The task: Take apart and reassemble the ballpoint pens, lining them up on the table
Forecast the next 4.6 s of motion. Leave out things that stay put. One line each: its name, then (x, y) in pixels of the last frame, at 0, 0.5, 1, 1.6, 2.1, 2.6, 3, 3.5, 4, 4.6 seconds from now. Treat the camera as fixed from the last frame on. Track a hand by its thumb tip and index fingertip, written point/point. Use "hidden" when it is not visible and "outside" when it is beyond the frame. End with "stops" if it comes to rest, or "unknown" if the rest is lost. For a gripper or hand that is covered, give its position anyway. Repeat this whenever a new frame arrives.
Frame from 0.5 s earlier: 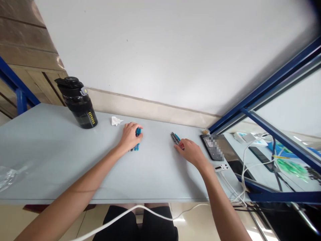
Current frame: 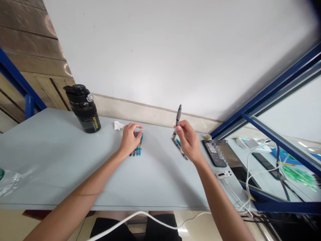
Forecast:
black and grey ballpoint pen: (178, 121) (153, 132) (152, 135) (153, 136) (153, 136) (154, 136) (155, 135) (154, 135) stops
left hand: (141, 131)/(142, 129) (148, 130)/(150, 124) (153, 132)/(149, 130) (153, 132)/(148, 134) (153, 134)/(148, 135) (153, 135)/(149, 133) (152, 134)/(149, 133) (151, 132)/(149, 132) (140, 122)/(138, 126) (145, 125)/(141, 127)
right hand: (177, 127)/(176, 131) (156, 136)/(154, 139) (154, 140)/(154, 146) (155, 140)/(155, 141) (156, 140)/(155, 143) (157, 140)/(157, 142) (157, 140)/(156, 141) (157, 139)/(155, 142) (159, 138)/(156, 139) (158, 138)/(156, 139)

